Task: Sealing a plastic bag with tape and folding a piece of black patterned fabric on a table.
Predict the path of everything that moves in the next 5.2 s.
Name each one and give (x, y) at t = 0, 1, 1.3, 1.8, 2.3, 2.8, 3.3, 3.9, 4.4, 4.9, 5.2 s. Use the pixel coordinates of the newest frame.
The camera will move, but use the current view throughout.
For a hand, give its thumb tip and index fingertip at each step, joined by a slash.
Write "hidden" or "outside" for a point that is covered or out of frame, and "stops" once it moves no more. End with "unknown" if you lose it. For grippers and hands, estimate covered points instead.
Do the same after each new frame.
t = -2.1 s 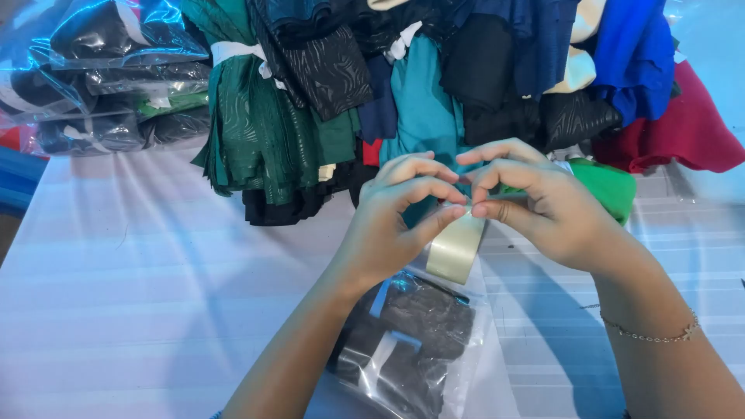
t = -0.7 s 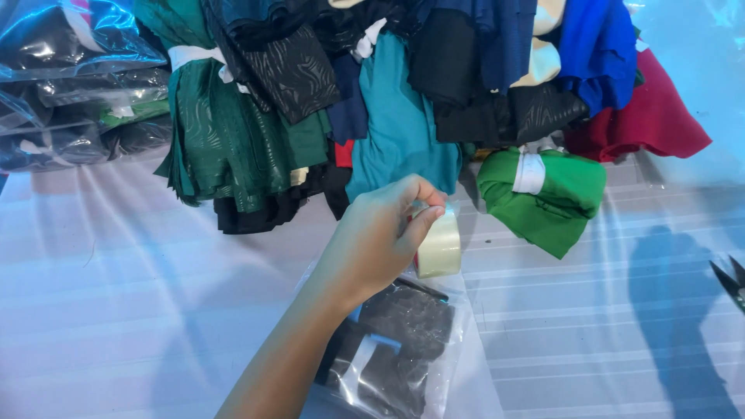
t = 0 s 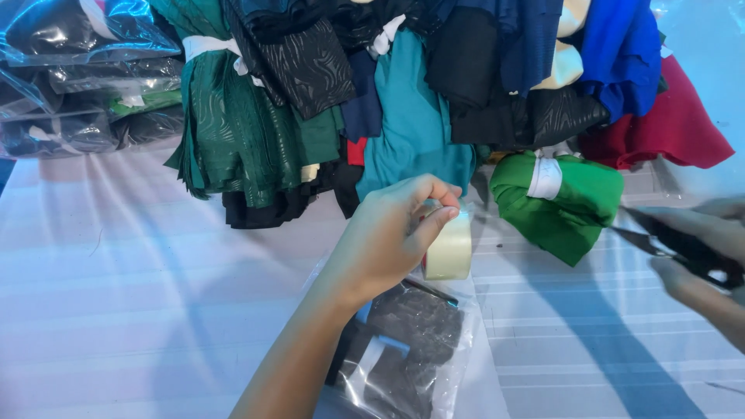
black thread snips: (681, 247) (501, 220) (498, 219) (492, 219) (487, 219) stops
right hand: (663, 266)/(652, 206) (490, 245)/(485, 215) (489, 242)/(484, 213) (486, 244)/(484, 213) (482, 244)/(484, 211) (479, 239)/(482, 212) (477, 242)/(482, 215) (481, 247)/(482, 213) (480, 245)/(486, 214) stops

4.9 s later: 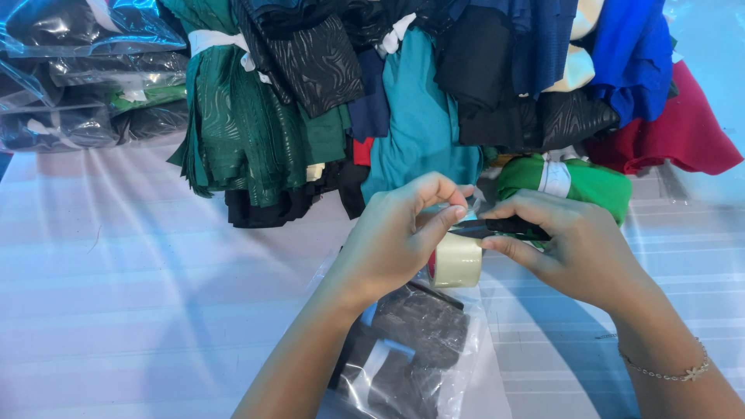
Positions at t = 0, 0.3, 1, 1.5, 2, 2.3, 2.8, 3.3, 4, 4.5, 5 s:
roll of clear tape: (456, 258) (455, 260) (455, 260) (455, 260) (453, 259) (454, 256) (606, 293) (694, 322) (695, 365) (695, 365) (668, 333)
black thread snips: (504, 229) (503, 228) (502, 230) (523, 232) (649, 294) (655, 291) stops
strip of clear tape: hidden hidden (472, 215) (477, 216) (478, 210) (474, 210) (463, 200) (441, 284) (441, 298) (443, 300) (447, 304)
left hand: (461, 208)/(459, 217) (460, 208)/(458, 218) (463, 212)/(461, 221) (462, 209)/(460, 221) (461, 212)/(460, 222) (458, 209)/(455, 222) (441, 213)/(436, 219) (419, 297)/(417, 303) (439, 327)/(430, 324) (438, 325)/(428, 329) (440, 326)/(423, 333)
right hand: (487, 249)/(490, 217) (484, 247)/(488, 217) (480, 244)/(488, 224) (502, 254)/(499, 221) (614, 286)/(629, 256) (450, 280)/(468, 239) (635, 266)/(614, 252) (679, 252)/(676, 245) (449, 312)/(455, 280) (483, 308)/(488, 267) (636, 361)/(647, 293)

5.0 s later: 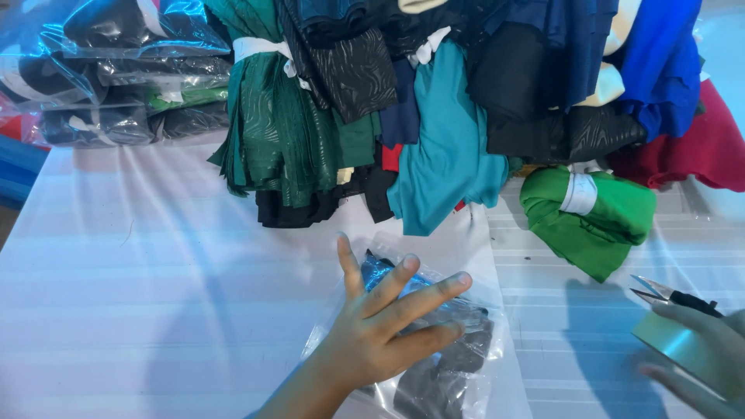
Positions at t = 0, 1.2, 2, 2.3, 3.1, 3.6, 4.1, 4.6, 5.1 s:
roll of clear tape: (684, 346) (602, 281) stops
strip of clear tape: (471, 307) (469, 289) (453, 285) (452, 306) (438, 307) (438, 306) (436, 306) (434, 299) (433, 300)
left hand: (465, 328)/(448, 335) (464, 319)/(463, 299) (423, 314)/(423, 256) (432, 337)/(430, 304) (426, 348)/(426, 309) (427, 352)/(437, 314) (429, 352)/(432, 318) (429, 353)/(429, 327) (431, 348)/(448, 326)
right hand: (651, 372)/(663, 306) (494, 296)/(496, 291) (484, 293)/(503, 285) (465, 314)/(483, 306) (443, 319)/(461, 309) (443, 315)/(456, 304) (441, 318)/(450, 302) (448, 290)/(452, 299) (443, 296)/(449, 301)

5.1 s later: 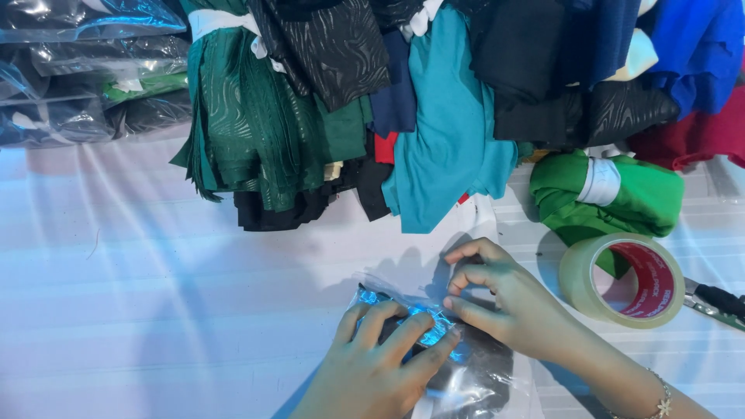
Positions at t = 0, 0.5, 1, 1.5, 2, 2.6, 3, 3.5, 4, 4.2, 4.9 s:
clear plastic bag of black fabric with blue tie: (440, 362) (440, 363) (440, 364) (439, 367) (436, 379) (421, 390) (429, 381) (455, 278) (430, 315) (428, 314) (450, 320)
left hand: (437, 364)/(454, 340) (436, 361)/(453, 341) (436, 368)/(452, 341) (427, 357)/(422, 289) (428, 364)/(430, 315) (410, 336)/(395, 319) (373, 316)/(376, 259) (328, 265)/(352, 235) (387, 294)/(368, 246) (386, 300)/(366, 247) (439, 337)/(441, 273)
right hand: (447, 302)/(453, 307) (446, 304)/(452, 308) (445, 305)/(451, 299) (497, 399)/(455, 318) outside/(451, 310) (448, 317)/(455, 332) (450, 349)/(478, 355) (487, 354)/(485, 357) (443, 345)/(433, 263) (419, 370)/(401, 291) (465, 300)/(447, 230)

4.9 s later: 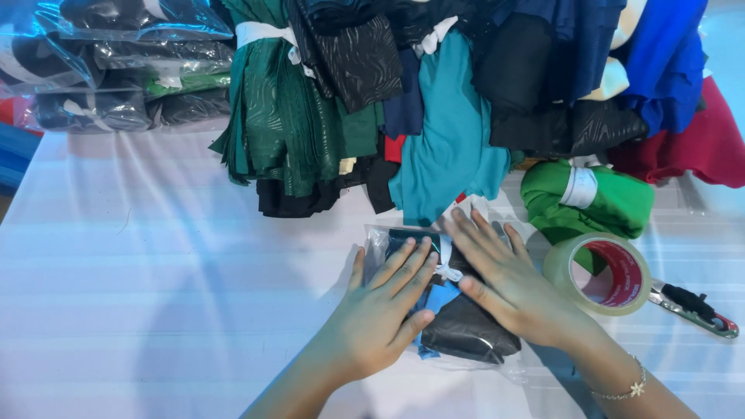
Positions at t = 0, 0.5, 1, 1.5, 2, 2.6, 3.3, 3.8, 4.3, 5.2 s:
clear plastic bag of black fabric with blue tie: (445, 297) (432, 298) (446, 282) (446, 268) (439, 205) (423, 234) (178, 254) (186, 174) (188, 155) (185, 156)
left hand: (434, 311)/(439, 258) (378, 264)/(376, 258) (384, 268)/(387, 237) (408, 319)/(403, 243) (383, 284)/(352, 211) (409, 277)/(409, 260) (150, 287)/(185, 257) (222, 212)/(219, 197) (234, 183)/(224, 170) (271, 198)/(227, 159)
right hand: (458, 279)/(445, 219) (490, 252)/(505, 242) (531, 286)/(477, 248) (489, 303)/(460, 264) (504, 252)/(483, 208) (486, 238)/(457, 230) (469, 260)/(429, 253) (466, 263)/(431, 254) (462, 265)/(427, 256) (453, 290)/(422, 273)

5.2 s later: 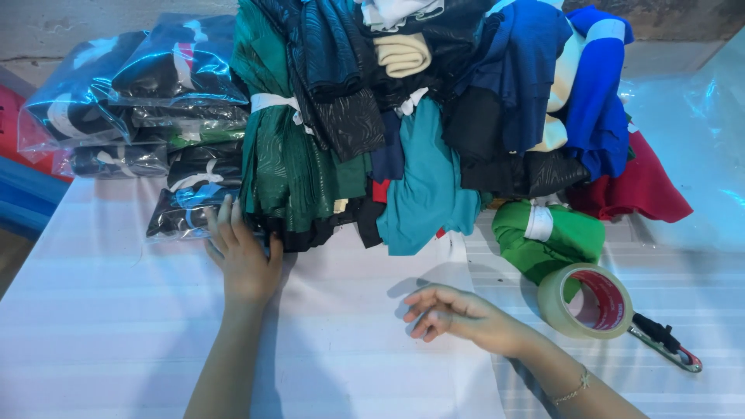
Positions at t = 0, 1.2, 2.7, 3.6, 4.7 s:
white folded fabric bundle: (402, 12) (402, 12) outside outside outside
left hand: (273, 236)/(237, 202) (374, 272)/(388, 268) (361, 266)/(377, 262) stops
right hand: (432, 315)/(406, 301) (702, 213)/(712, 205) (412, 26)/outside (325, 18)/outside outside

